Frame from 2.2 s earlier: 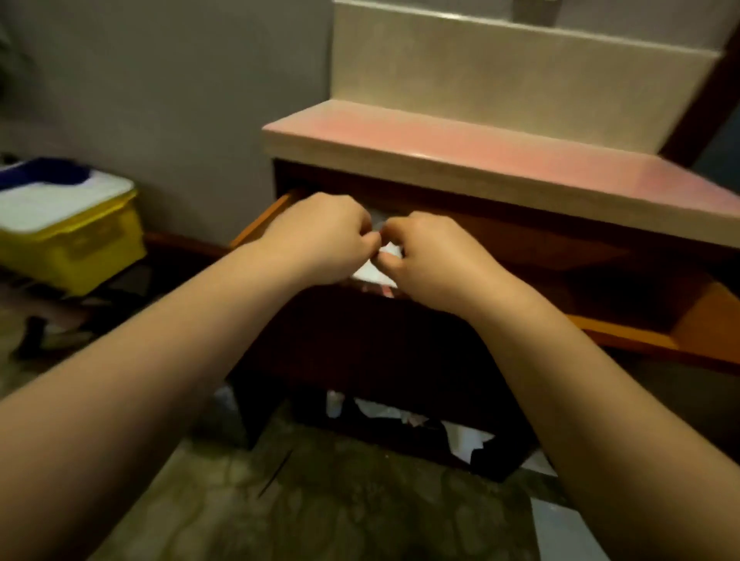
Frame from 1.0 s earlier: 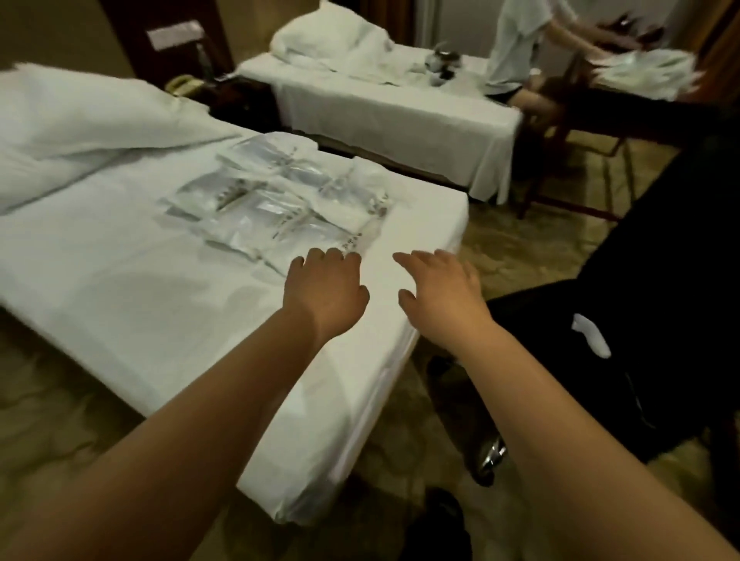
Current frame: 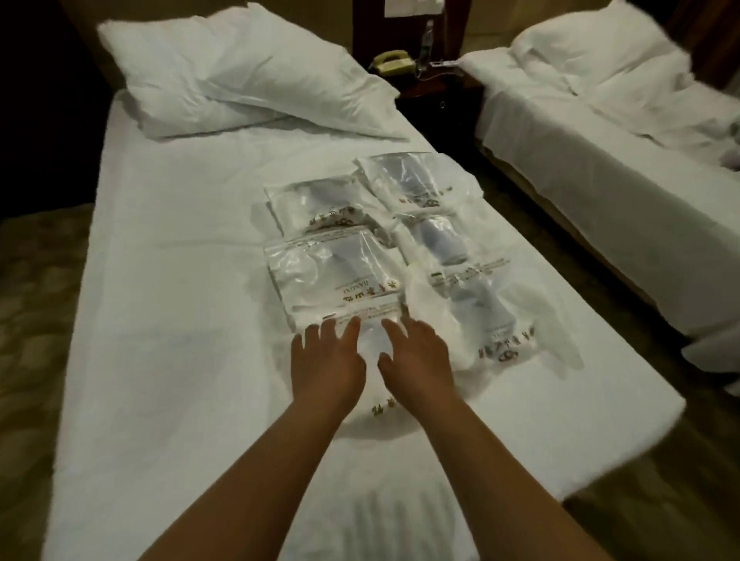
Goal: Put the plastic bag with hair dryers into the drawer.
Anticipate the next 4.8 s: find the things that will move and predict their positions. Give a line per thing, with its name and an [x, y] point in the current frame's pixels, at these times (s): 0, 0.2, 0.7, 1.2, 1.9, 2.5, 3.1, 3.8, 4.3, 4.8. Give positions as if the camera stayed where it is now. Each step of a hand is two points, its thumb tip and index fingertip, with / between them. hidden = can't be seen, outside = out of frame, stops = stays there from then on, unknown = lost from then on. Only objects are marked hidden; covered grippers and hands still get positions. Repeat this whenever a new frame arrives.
white plastic hair dryer bag with gold print: [370, 359] [370, 359] [372, 352] [368, 383] [357, 405] outside hidden hidden hidden hidden
left hand: [355, 345]/[354, 304] [370, 352]/[352, 322] [363, 359]/[317, 348] [352, 399]/[341, 367] [345, 409]/[316, 377] outside unknown
right hand: [381, 349]/[385, 310] [390, 343]/[394, 311] [382, 345]/[414, 309] [375, 366]/[386, 350] [367, 395]/[367, 365] outside unknown

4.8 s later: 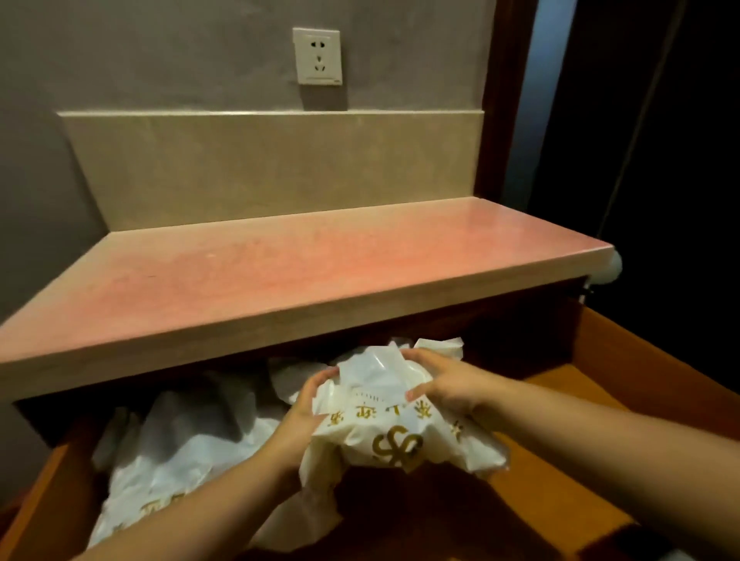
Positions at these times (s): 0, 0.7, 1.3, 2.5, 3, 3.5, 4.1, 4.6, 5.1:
white plastic hair dryer bag with gold print: [387, 411] [347, 423] [350, 428] hidden hidden hidden hidden hidden hidden
left hand: [356, 409]/[344, 372] [367, 404]/[336, 376] [343, 416]/[322, 400] unknown
right hand: [402, 394]/[396, 349] [351, 403]/[360, 397] [357, 397]/[361, 368] unknown

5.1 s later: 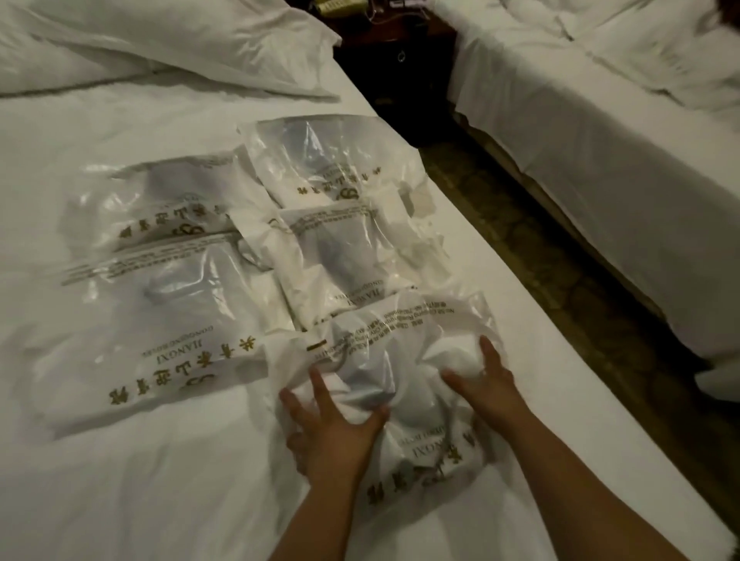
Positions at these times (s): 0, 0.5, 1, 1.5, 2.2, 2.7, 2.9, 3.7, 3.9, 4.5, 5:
white plastic hair dryer bag with gold print: [393, 399] [344, 423] outside hidden hidden hidden hidden hidden hidden hidden hidden
left hand: [385, 398]/[307, 363] [332, 421]/[264, 392] outside unknown
right hand: [435, 370]/[480, 334] [352, 427]/[397, 374] [75, 403]/[165, 291] unknown

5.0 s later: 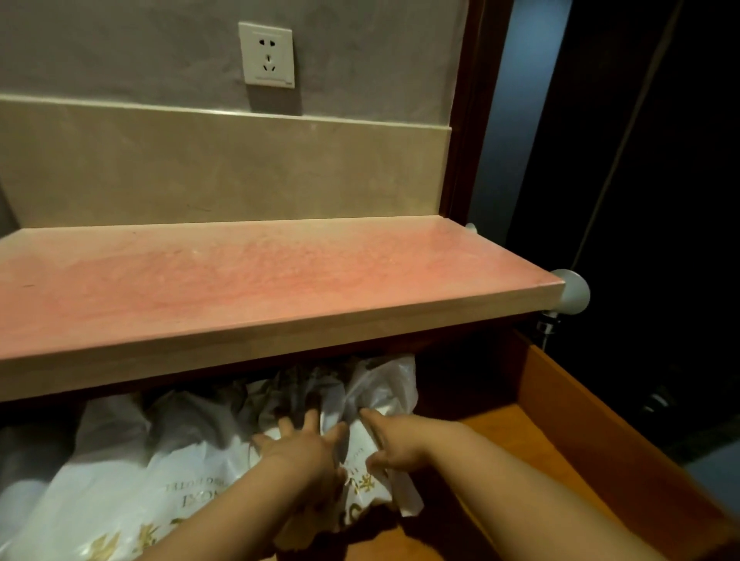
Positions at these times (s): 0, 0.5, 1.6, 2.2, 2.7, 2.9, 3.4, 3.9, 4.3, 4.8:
white plastic hair dryer bag with gold print: [350, 445] [345, 406] stops
left hand: [344, 469]/[343, 421] [516, 460]/[508, 426] unknown
right hand: [367, 459]/[359, 401] [518, 463]/[527, 413] unknown

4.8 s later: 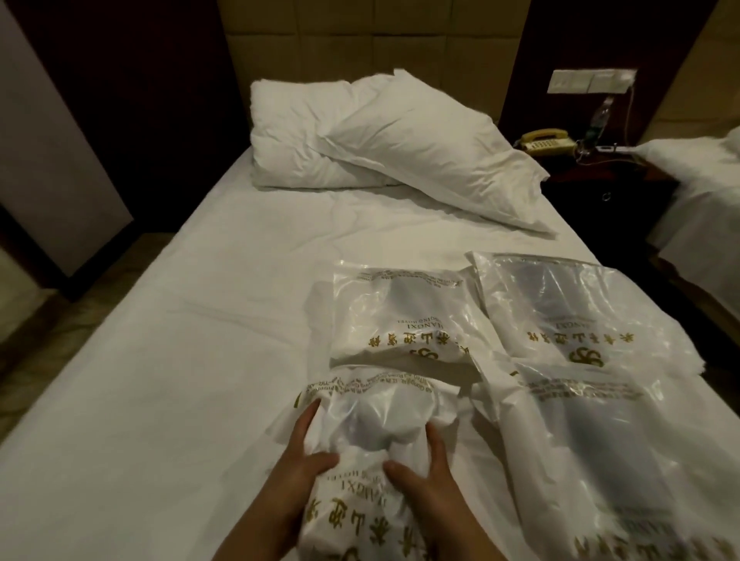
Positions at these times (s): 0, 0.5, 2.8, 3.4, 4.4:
white plastic hair dryer bag with gold print: [370, 457] outside hidden hidden hidden
left hand: [353, 460]/[330, 398] outside unknown
right hand: [379, 472]/[414, 410] outside/[109, 312] unknown

